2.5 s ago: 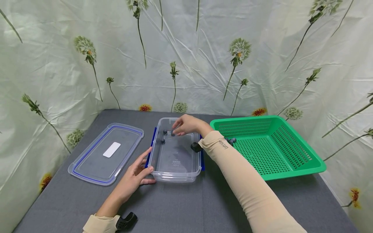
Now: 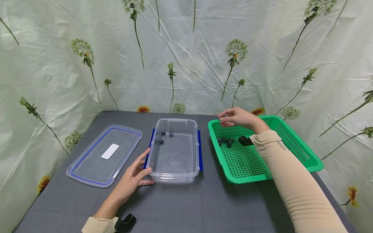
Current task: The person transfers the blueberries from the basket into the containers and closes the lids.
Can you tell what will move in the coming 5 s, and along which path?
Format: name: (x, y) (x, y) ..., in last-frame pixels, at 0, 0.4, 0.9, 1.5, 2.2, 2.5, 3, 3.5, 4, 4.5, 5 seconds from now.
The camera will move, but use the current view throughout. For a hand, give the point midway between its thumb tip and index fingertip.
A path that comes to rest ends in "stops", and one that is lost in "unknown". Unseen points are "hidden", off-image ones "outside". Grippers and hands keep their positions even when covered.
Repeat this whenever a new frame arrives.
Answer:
blueberry: (233, 140) (233, 140) (233, 140) (233, 140) (232, 140) (236, 141) (239, 140) (239, 136) (235, 134) (233, 129) (229, 125)
right hand: (218, 119) (225, 122) (228, 127) (230, 138) (231, 141) (234, 142) (237, 141) (236, 137) (233, 134) (231, 131) (228, 126)

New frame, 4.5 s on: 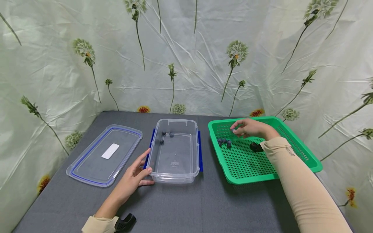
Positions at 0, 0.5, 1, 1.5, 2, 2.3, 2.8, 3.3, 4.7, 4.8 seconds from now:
blueberry: (233, 130) (229, 125) (224, 122) (216, 118) (206, 117) (201, 118) (193, 121) (183, 125) (166, 140) (166, 140)
right hand: (231, 132) (228, 127) (222, 122) (214, 118) (204, 117) (199, 118) (190, 121) (181, 126) (168, 135) (169, 135)

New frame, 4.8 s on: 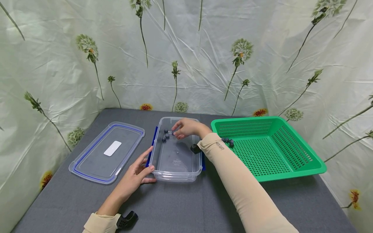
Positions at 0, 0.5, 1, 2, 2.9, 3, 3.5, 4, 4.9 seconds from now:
right hand: (171, 133) (175, 130) (182, 127) (205, 119) (220, 121) (222, 121) (226, 122) (231, 132) (230, 142)

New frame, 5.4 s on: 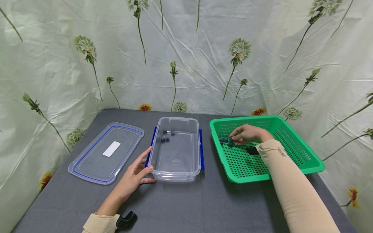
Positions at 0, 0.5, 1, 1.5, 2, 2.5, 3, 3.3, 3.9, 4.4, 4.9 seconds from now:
blueberry: (231, 140) (233, 134) (232, 127) (230, 120) (226, 116) (215, 114) (198, 117) (186, 120) (176, 129) (172, 135) (170, 144)
right hand: (231, 139) (232, 134) (232, 127) (230, 120) (225, 116) (214, 114) (196, 117) (185, 120) (175, 129) (171, 134) (171, 133)

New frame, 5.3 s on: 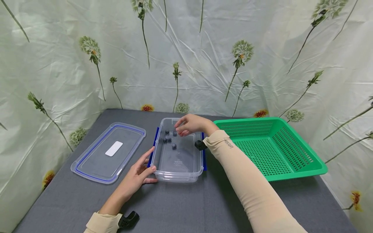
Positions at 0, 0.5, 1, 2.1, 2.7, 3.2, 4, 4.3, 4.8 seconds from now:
right hand: (174, 130) (181, 127) (194, 124) (220, 127) (233, 138) (235, 144) (232, 146) stops

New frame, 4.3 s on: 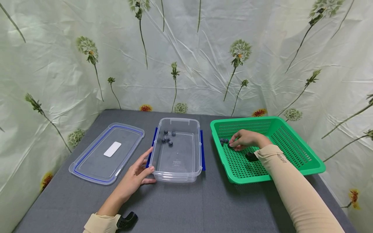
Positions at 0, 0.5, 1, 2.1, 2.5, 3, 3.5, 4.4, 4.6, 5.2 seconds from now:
blueberry: (230, 145) (230, 144) (231, 137) (217, 120) (210, 120) (199, 122) (189, 125) (178, 132) (172, 137) (172, 137)
right hand: (229, 147) (229, 146) (231, 138) (217, 121) (210, 121) (199, 123) (189, 126) (178, 132) (177, 132) (179, 130)

